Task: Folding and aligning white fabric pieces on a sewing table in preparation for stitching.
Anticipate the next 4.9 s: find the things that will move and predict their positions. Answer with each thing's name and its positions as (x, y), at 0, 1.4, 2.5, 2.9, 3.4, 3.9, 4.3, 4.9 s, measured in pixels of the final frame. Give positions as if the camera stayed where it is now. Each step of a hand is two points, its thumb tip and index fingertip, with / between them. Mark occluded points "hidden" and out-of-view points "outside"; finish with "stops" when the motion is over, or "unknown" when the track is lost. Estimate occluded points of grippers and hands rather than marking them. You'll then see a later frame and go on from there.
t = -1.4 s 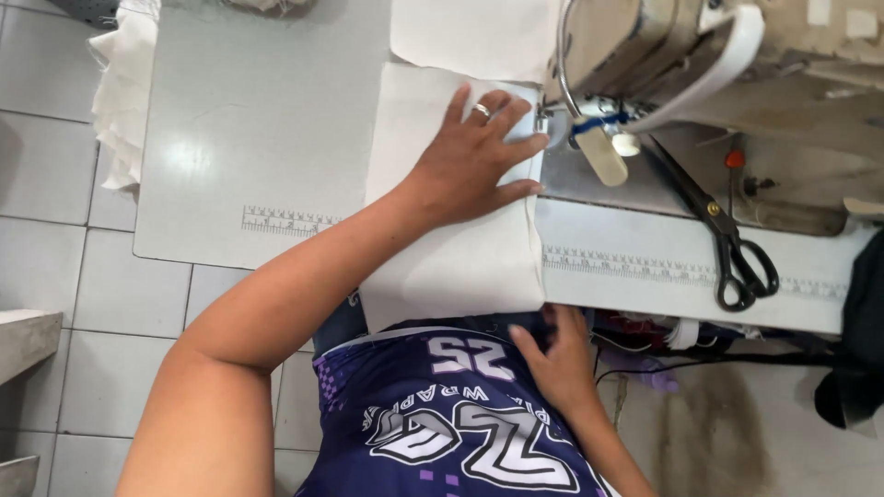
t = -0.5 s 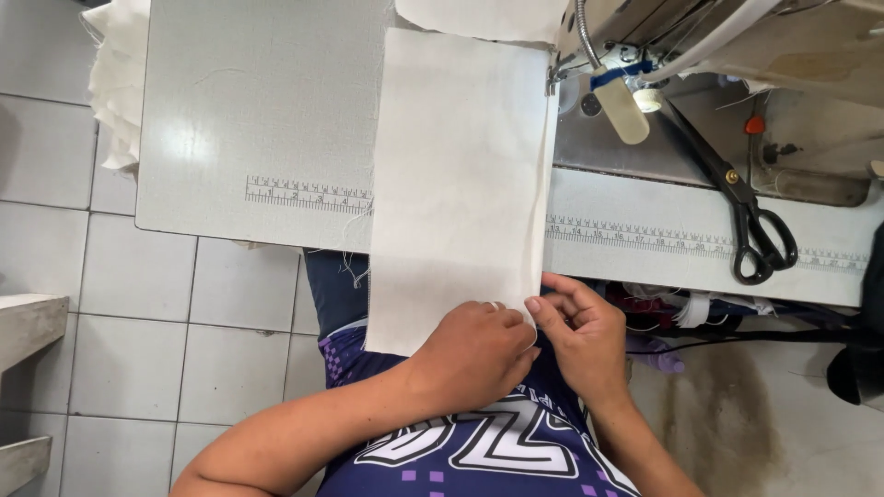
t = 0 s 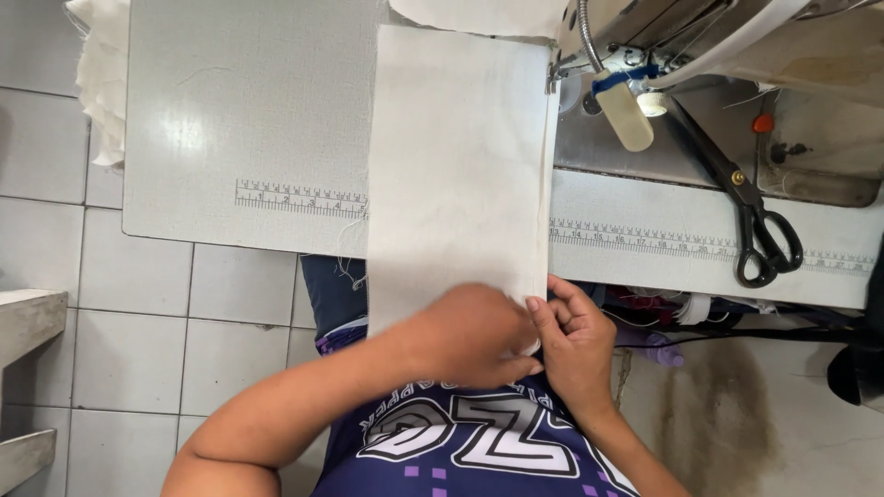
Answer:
white rectangular fabric piece: (460, 191) (461, 164) (465, 122) stops
left hand: (536, 368)/(501, 357) (517, 230)/(543, 203) (526, 179)/(550, 136) (528, 177)/(548, 137) (526, 181)/(549, 139) (527, 180)/(548, 139) (526, 182)/(548, 140) (520, 239)/(531, 225)
right hand: (533, 301)/(542, 277) (538, 294)/(537, 253) (564, 247)/(566, 217) (548, 252)/(557, 220) (534, 274)/(551, 245) (533, 269)/(550, 243) (539, 281)/(536, 256) (543, 269)/(534, 274)

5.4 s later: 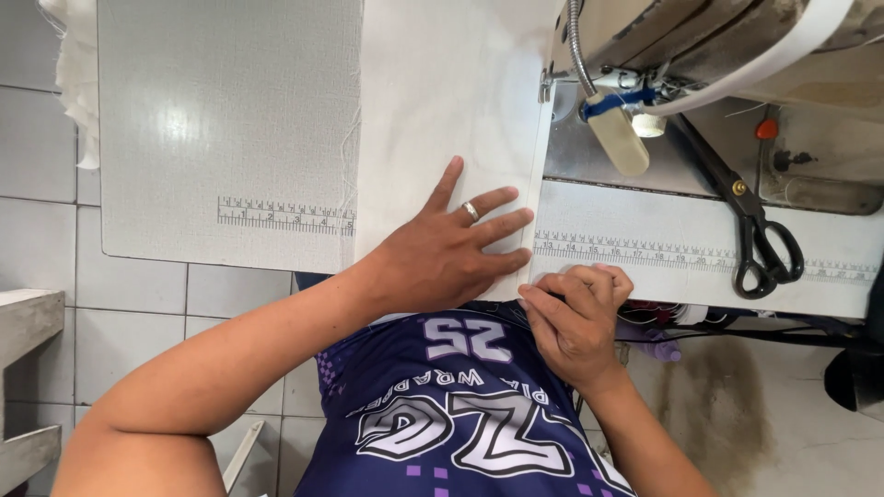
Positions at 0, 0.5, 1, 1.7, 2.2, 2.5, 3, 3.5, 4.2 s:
white rectangular fabric piece: (447, 127) (449, 105) (452, 71) (457, 19) outside outside outside outside outside
left hand: (506, 271)/(519, 258) (503, 250)/(522, 223) (508, 207)/(530, 174) (515, 153)/(539, 120) (520, 126)/(536, 54) (524, 106)/(550, 35) (519, 70)/(524, 9) outside outside
right hand: (527, 287)/(521, 294) (527, 256)/(522, 260) (522, 234)/(526, 221) (518, 192)/(537, 164) (517, 161)/(540, 123) (514, 154)/(543, 104) (525, 157)/(555, 118) (531, 161)/(558, 134) (541, 160)/(562, 129)

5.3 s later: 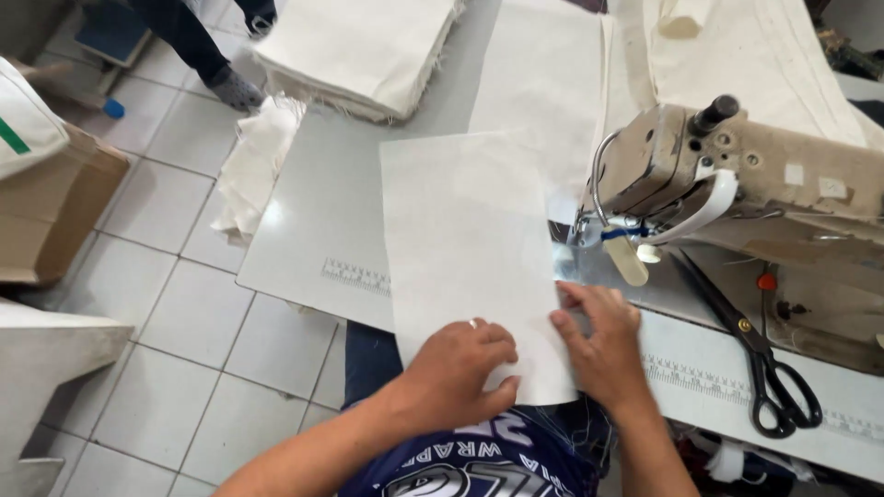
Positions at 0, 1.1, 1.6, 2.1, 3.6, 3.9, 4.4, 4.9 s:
white rectangular fabric piece: (472, 265) (413, 329) (414, 301) (399, 286) (435, 307) (435, 309) (446, 317) (447, 315)
left hand: (515, 381)/(513, 365) (440, 388)/(431, 320) (457, 314)/(440, 249) (444, 288)/(410, 229) (402, 222)/(412, 222) (406, 221)/(412, 223) (429, 240)/(434, 236) (427, 240)/(432, 240)
right hand: (555, 311)/(557, 286) (512, 337)/(549, 264) (511, 351)/(523, 289) (507, 336)/(520, 306) (498, 286)/(488, 278) (500, 289)/(487, 285) (496, 293)/(504, 297) (494, 295)/(496, 289)

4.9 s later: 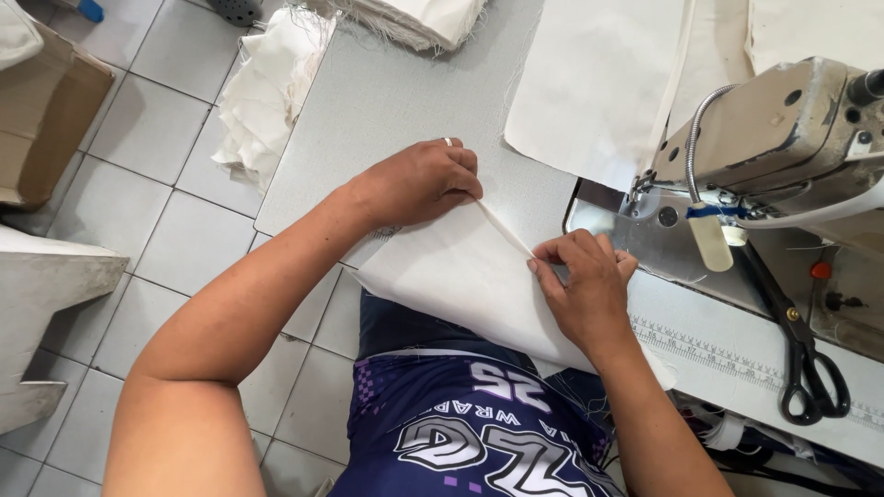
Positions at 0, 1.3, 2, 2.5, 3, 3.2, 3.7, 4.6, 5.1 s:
white rectangular fabric piece: (483, 280) (518, 247) (531, 244) (538, 243) (540, 242) (538, 249) stops
left hand: (471, 197)/(476, 198) (594, 287)/(617, 237) (611, 269)/(627, 218) (623, 258)/(632, 209) (620, 246)/(639, 202) (621, 248)/(639, 206) (616, 254)/(623, 213) (640, 187)/(656, 141) outside
right hand: (535, 263)/(538, 256) (646, 253)/(631, 222) (652, 234)/(639, 204) (657, 235)/(648, 206) (652, 235)/(654, 203) (652, 235)/(655, 203) (651, 241)/(653, 210) (657, 236)/(650, 207) (655, 229)/(648, 208)

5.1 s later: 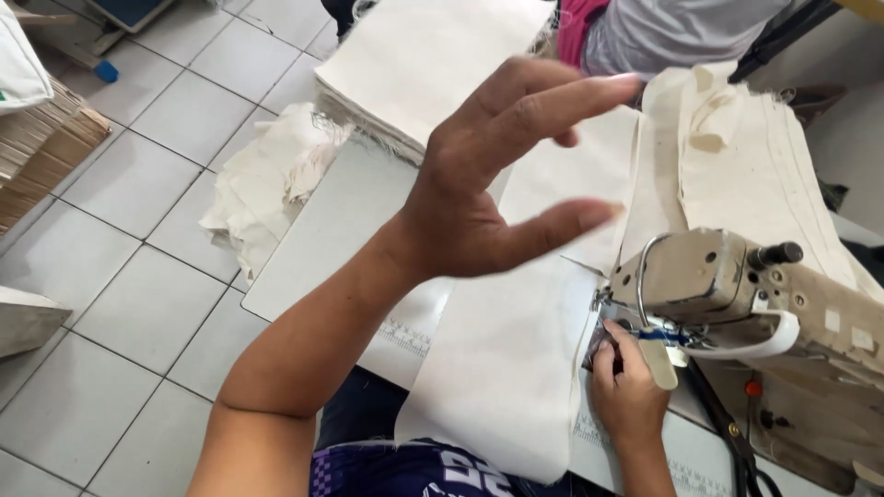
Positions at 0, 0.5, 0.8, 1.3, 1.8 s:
left hand: (616, 205)/(616, 87) outside (480, 66)/(431, 71) (522, 221)/(500, 218) (519, 220)/(494, 215)

